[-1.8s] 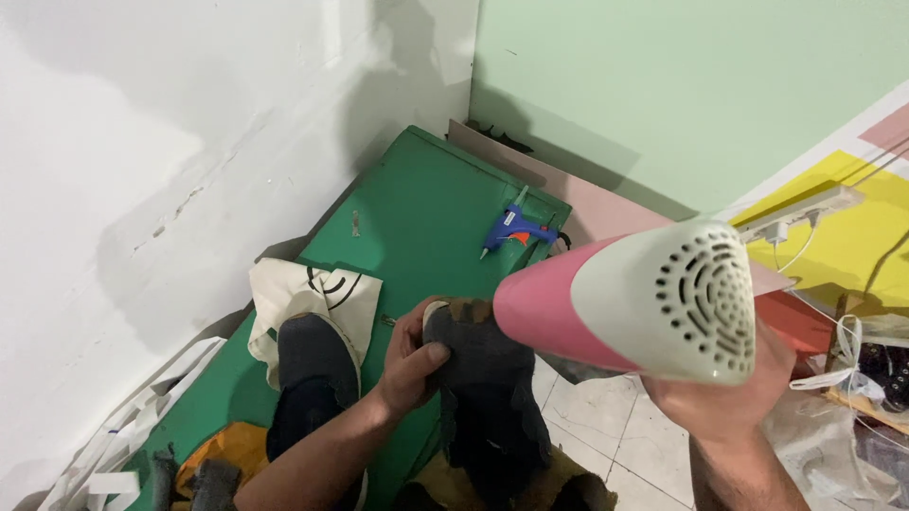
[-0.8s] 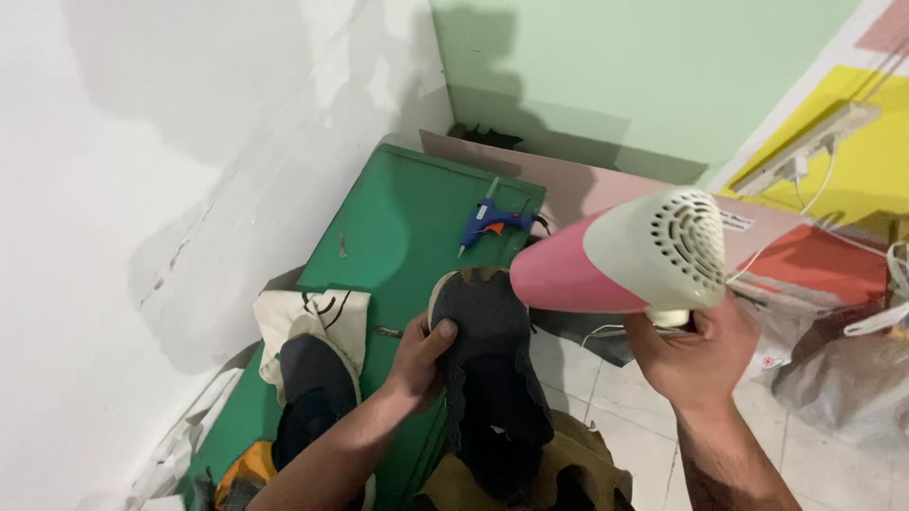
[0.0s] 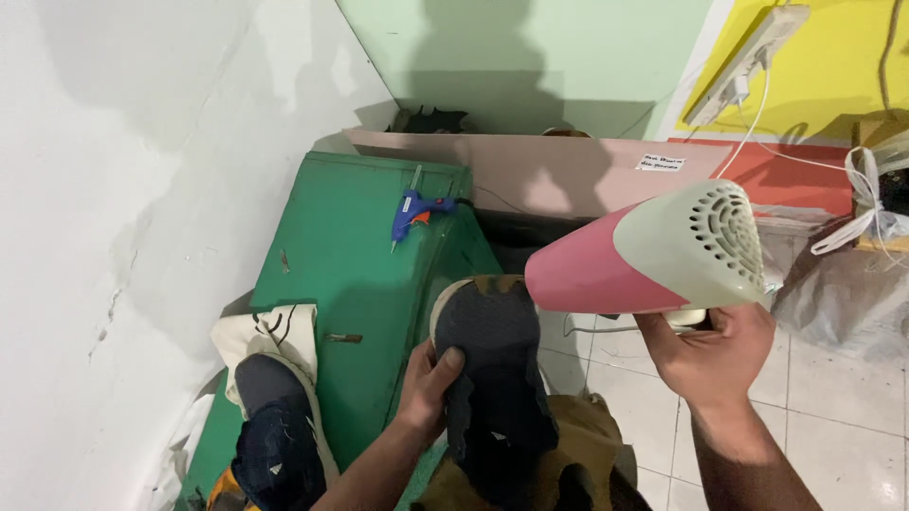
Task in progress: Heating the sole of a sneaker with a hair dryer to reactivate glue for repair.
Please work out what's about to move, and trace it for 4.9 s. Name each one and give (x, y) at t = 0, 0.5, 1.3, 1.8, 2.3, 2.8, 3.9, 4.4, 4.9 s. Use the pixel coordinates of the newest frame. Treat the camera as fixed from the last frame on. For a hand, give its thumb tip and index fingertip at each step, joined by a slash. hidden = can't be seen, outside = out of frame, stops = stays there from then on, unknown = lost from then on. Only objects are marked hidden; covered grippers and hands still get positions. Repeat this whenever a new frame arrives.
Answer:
pink and white hair dryer: (653, 255) (645, 264) (655, 253) (658, 238) (630, 249) (631, 265) (638, 249) (675, 227) (690, 205)
navy sneaker with white stripes: (494, 383) (515, 394) (527, 391) (531, 391) (540, 395) (551, 394) (538, 393) (534, 362) (534, 361)
left hand: (457, 353)/(475, 328) (479, 372)/(490, 346) (487, 390)/(504, 363) (496, 395)/(500, 358) (512, 399)/(518, 366) (530, 391)/(535, 370) (518, 379)/(526, 361) (515, 371)/(526, 342) (520, 373)/(520, 323)
right hand: (642, 297)/(668, 282) (655, 296)/(681, 269) (701, 301)/(727, 247) (709, 290)/(727, 234) (697, 291)/(712, 234) (699, 307)/(715, 253) (700, 304)/(722, 248) (703, 265)/(739, 232) (700, 255)/(738, 214)

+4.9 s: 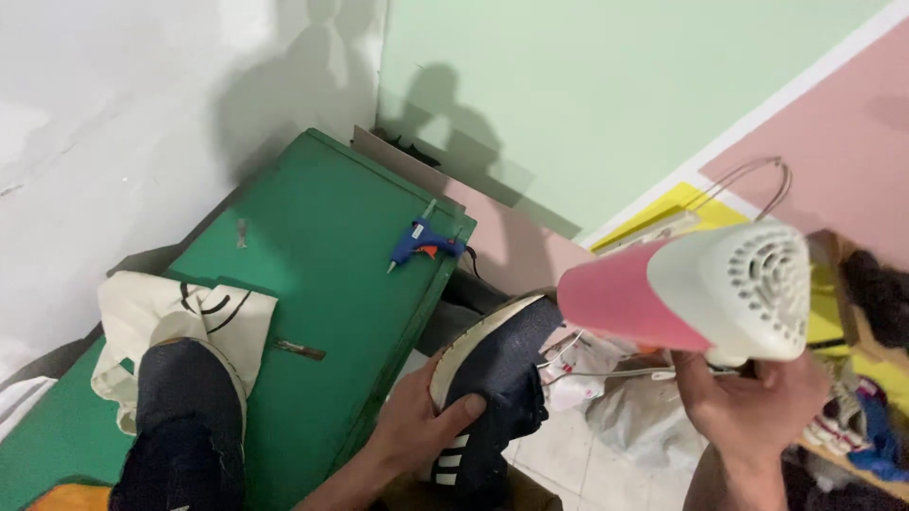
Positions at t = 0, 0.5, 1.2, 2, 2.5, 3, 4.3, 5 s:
pink and white hair dryer: (689, 291) (689, 275) (678, 300) (739, 340) (718, 351) (689, 357) (709, 334) (716, 333)
navy sneaker with white stripes: (487, 395) (483, 392) (496, 392) (514, 401) stops
left hand: (479, 404)/(473, 351) (476, 407)/(471, 351) (489, 399)/(480, 366) (507, 423)/(501, 360) (509, 419)/(497, 357) stops
right hand: (682, 334)/(728, 310) (682, 319)/(723, 282) (695, 335)/(730, 304) (727, 364)/(778, 340) (711, 360)/(758, 354) (708, 377)/(738, 368) (714, 362)/(754, 345) (715, 358)/(756, 345)

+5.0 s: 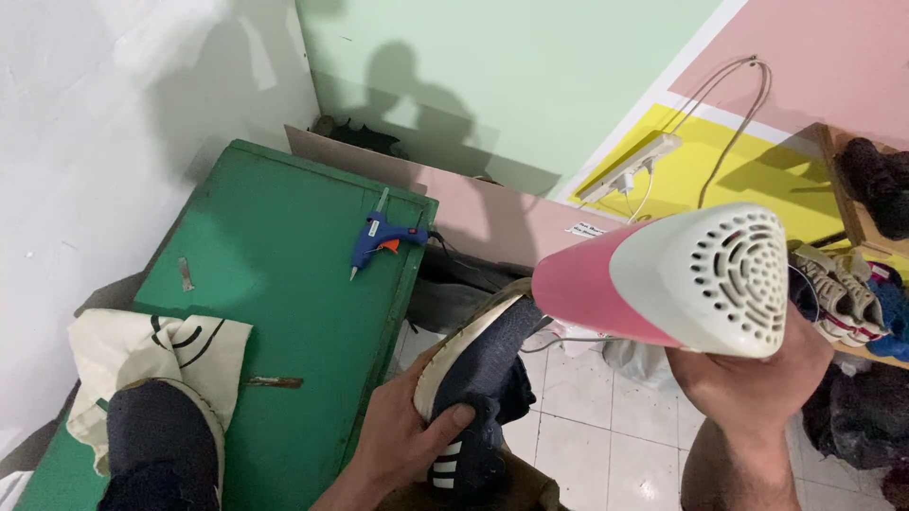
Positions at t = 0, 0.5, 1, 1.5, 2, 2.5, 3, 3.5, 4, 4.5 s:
pink and white hair dryer: (668, 281) (670, 273) (672, 276) (642, 291) (618, 308) (643, 283) (664, 280) (655, 281) (633, 302) (641, 306)
right hand: (669, 307)/(708, 287) (675, 301)/(714, 278) (674, 303)/(711, 285) (657, 314)/(701, 272) (649, 322)/(680, 294) (661, 307)/(688, 281) (668, 307)/(707, 283) (669, 308)/(701, 284) (652, 324)/(691, 285) (656, 312)/(685, 302)

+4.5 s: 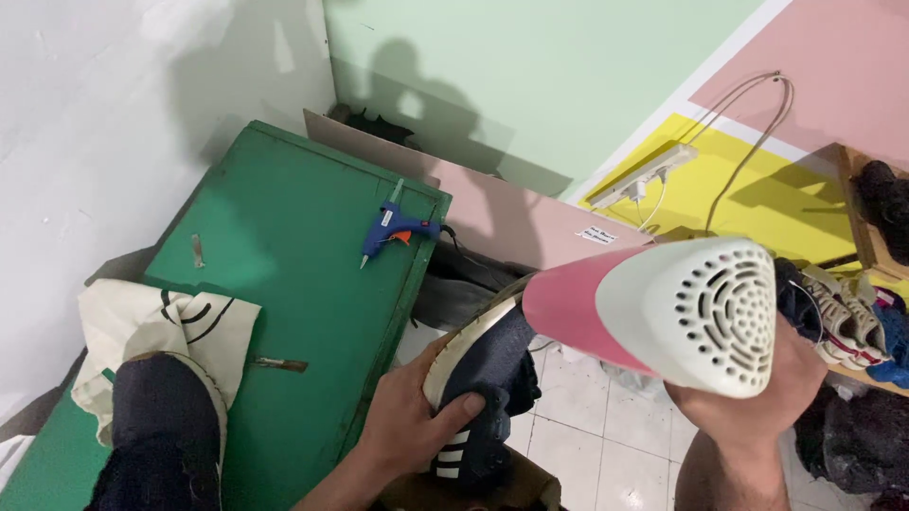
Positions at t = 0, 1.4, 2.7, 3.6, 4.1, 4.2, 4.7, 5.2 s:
pink and white hair dryer: (656, 311) (679, 278) (625, 307) (650, 301) (644, 297) (628, 312) (684, 279) (667, 284)
right hand: (671, 318)/(702, 310) (683, 309)/(720, 289) (652, 322)/(680, 310) (654, 317)/(703, 287) (654, 315)/(698, 289) (651, 329)/(693, 297) (682, 304)/(725, 291) (673, 308)/(709, 279)

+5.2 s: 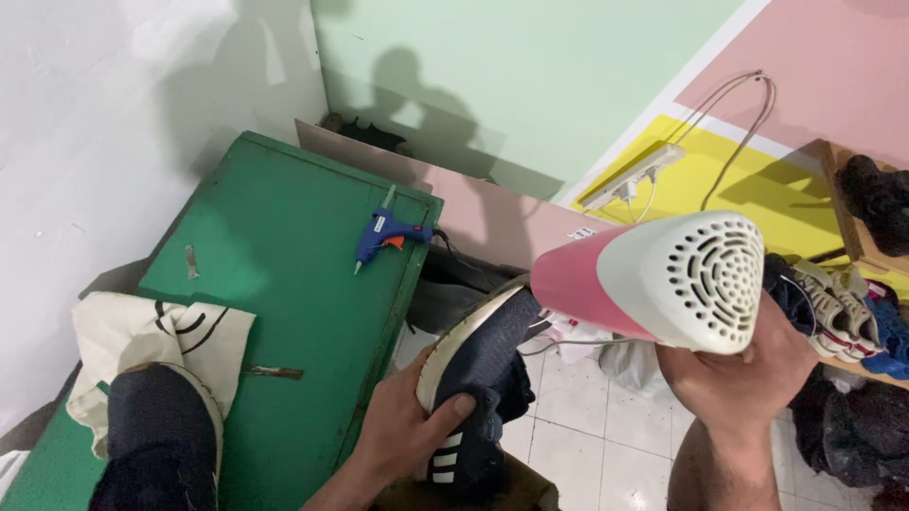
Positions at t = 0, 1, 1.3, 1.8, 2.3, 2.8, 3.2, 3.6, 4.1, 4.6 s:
pink and white hair dryer: (655, 281) (653, 267) (625, 250) (636, 233) (636, 233) (667, 239) (633, 230) (621, 221) (617, 232) (608, 255)
navy sneaker with white stripes: (473, 383) (454, 376) (451, 372) (455, 377) (463, 379) (470, 374) (477, 375) stops
left hand: (468, 400)/(450, 343) (403, 366)/(428, 332) (391, 360)/(429, 334) (399, 365)/(429, 325) (406, 371)/(432, 324) (427, 373)/(449, 350) (446, 375)/(460, 374) (451, 377)/(464, 365) stops
right hand: (661, 305)/(696, 275) (637, 299)/(678, 272) (609, 284)/(637, 252) (612, 270)/(645, 244) (614, 276)/(645, 255) (641, 283)/(669, 268) (650, 289)/(681, 246) (645, 278)/(673, 230) (647, 275)/(677, 227) (632, 277)/(669, 242)

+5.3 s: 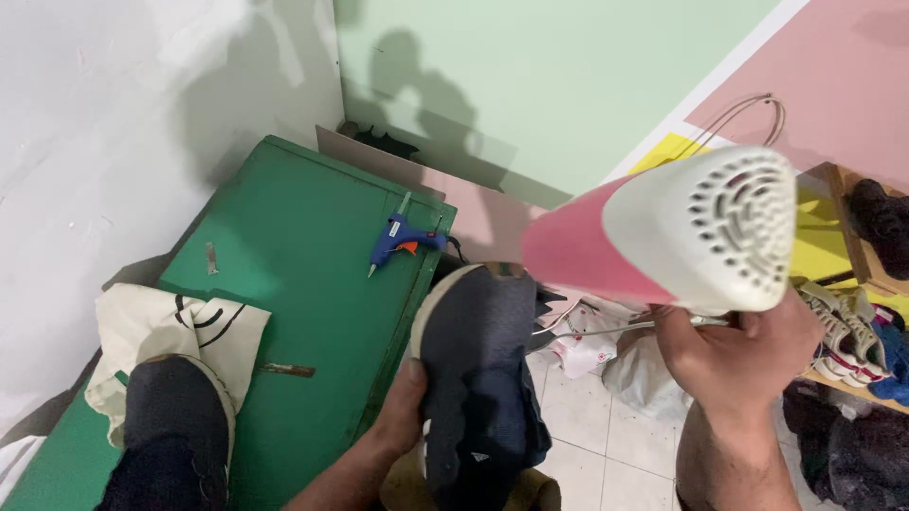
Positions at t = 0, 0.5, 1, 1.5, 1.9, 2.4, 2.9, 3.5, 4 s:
pink and white hair dryer: (665, 234) (652, 240) (631, 248) (643, 238) (650, 250) (614, 233) (600, 241) (652, 235) (582, 233)
left hand: (431, 364)/(464, 351) (416, 359)/(457, 342) (405, 363)/(445, 345) (411, 412)/(447, 402) (422, 364)/(457, 372) (443, 373)/(459, 388) (444, 374)/(461, 391) (409, 369)/(447, 348) (428, 365)/(456, 374)
right hand: (674, 280)/(711, 264) (669, 290)/(694, 260) (644, 285)/(683, 249) (662, 294)/(694, 246) (668, 297)/(701, 262) (649, 276)/(677, 239) (639, 291)/(656, 248) (634, 290)/(671, 265) (618, 281)/(639, 234)

